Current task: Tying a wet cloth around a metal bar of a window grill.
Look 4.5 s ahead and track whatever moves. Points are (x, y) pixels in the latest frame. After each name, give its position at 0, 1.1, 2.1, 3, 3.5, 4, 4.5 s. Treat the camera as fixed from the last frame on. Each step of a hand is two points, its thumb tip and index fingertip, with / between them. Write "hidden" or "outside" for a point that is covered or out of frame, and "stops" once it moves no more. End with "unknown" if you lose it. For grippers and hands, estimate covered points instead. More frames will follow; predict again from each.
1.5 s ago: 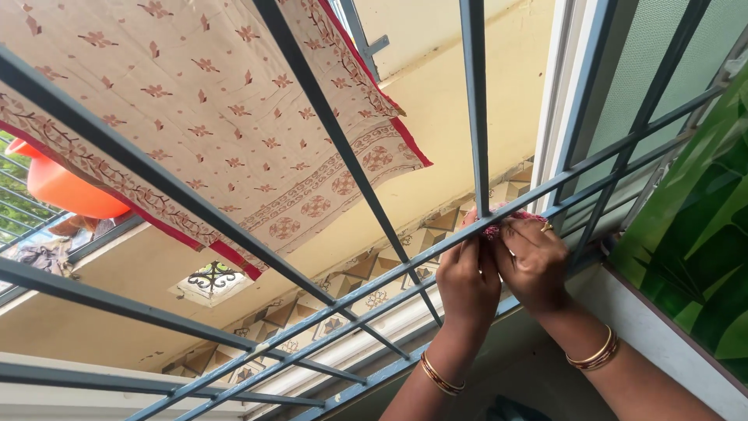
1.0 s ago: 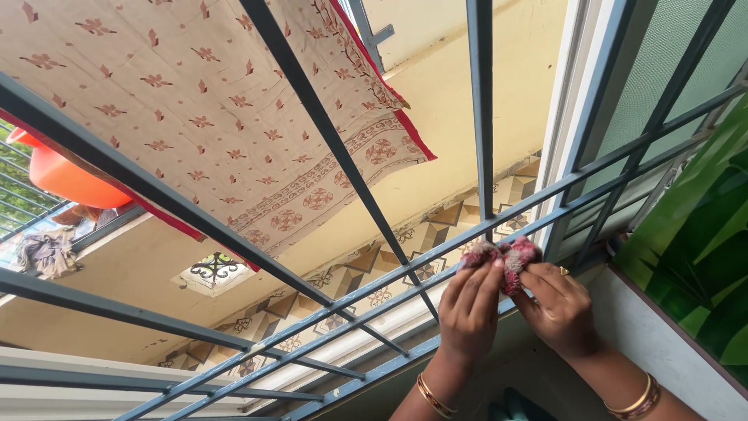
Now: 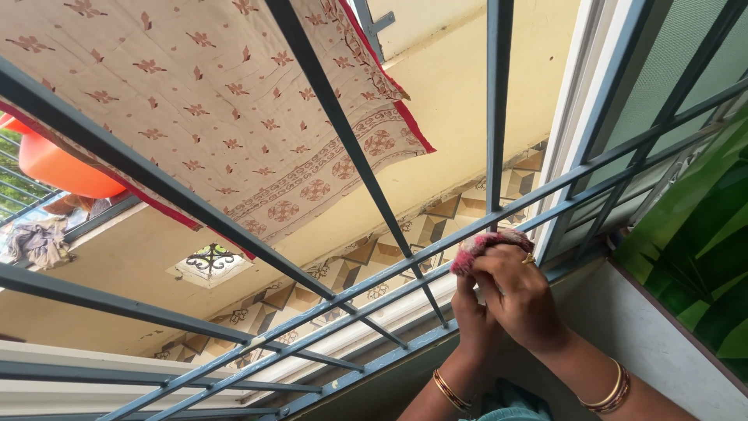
pink and grey cloth: (487, 243) (487, 275) (485, 298) (487, 309) (446, 304) (452, 308) (437, 312)
left hand: (501, 278)/(484, 262) (481, 286)/(474, 268) (478, 311)/(477, 298) (477, 332)/(474, 323) (438, 329)/(420, 317) (431, 325)/(431, 321) (421, 316)/(417, 311)
right hand: (476, 273)/(477, 264) (486, 277)/(492, 261) (484, 307)/(488, 303) (494, 319)/(484, 306) (442, 335)/(439, 318) (443, 344)/(444, 318) (457, 321)/(456, 307)

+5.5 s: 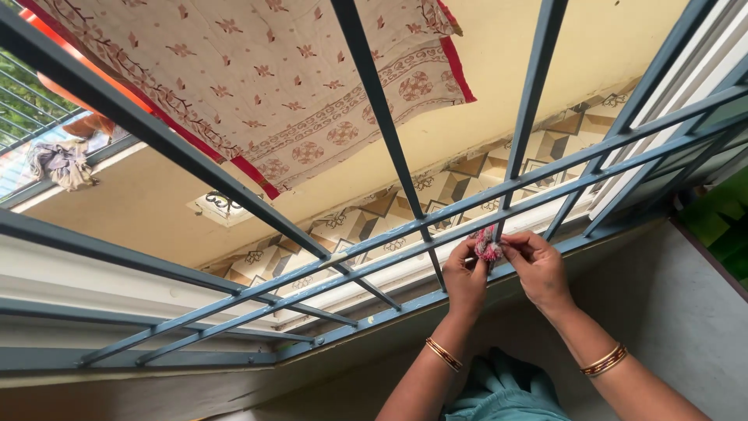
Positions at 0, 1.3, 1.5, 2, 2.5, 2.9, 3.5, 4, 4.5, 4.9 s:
pink and grey cloth: (486, 246) (515, 219) (503, 226) (499, 227) (462, 247) (426, 265) (351, 293) (356, 290) (259, 324) (173, 346)
left hand: (488, 251)/(486, 242) (497, 253)/(498, 241) (481, 264)/(485, 254) (476, 258)/(478, 250) (425, 274)/(430, 263) (391, 306)/(392, 303) (344, 340)/(314, 321) (349, 322)/(336, 310) (233, 366)/(214, 361) (145, 384)/(104, 392)
right hand: (504, 247)/(501, 240) (520, 239)/(525, 228) (515, 245)/(511, 234) (507, 243)/(503, 231) (470, 265)/(455, 258) (420, 295)/(417, 288) (373, 315)/(343, 309) (382, 306)/(370, 305) (289, 345)/(254, 344) (157, 389)/(124, 353)

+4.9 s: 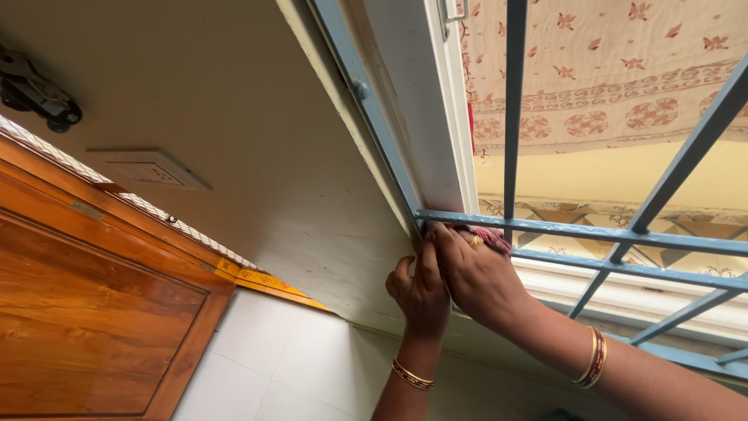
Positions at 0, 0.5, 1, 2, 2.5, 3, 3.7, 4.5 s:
pink and grey cloth: (482, 239) (453, 241) (426, 200) (597, 229) (590, 238) (700, 261) outside outside
left hand: (440, 253)/(429, 239) (449, 271)/(440, 263) (428, 224)/(411, 202) (589, 248)/(585, 227) (615, 271)/(599, 234) (708, 295)/(723, 279) outside outside
right hand: (448, 262)/(443, 222) (468, 278)/(450, 247) (448, 258)/(432, 229) (630, 270)/(614, 248) (639, 295)/(652, 248) (747, 301)/(745, 294) outside outside

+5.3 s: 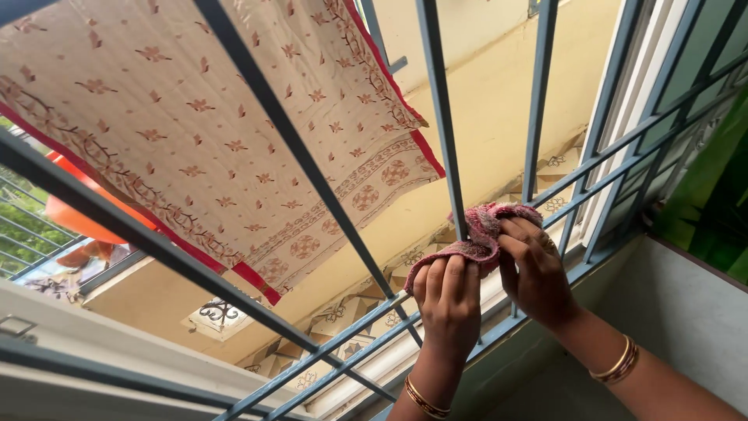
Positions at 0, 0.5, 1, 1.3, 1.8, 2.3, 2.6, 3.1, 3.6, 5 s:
pink and grey cloth: (480, 237) (520, 213) (524, 224) (539, 214) (575, 187) (560, 192) (602, 160) (615, 153) (654, 130) (671, 143)
left hand: (475, 276)/(471, 256) (516, 256)/(521, 229) (521, 272)/(517, 250) (529, 272)/(526, 245) (577, 239)/(578, 208) (574, 242)/(566, 221) (602, 221)/(603, 189) (611, 208)/(617, 177) (640, 192)/(653, 150) (636, 181)/(632, 158)
right hand: (500, 245)/(501, 236) (525, 222)/(537, 208) (538, 224)/(541, 215) (542, 217)/(549, 202) (568, 202)/(573, 182) (580, 198)/(582, 175) (607, 160)/(615, 141) (602, 158)/(631, 130) (648, 128)/(698, 83) (646, 140)/(644, 136)

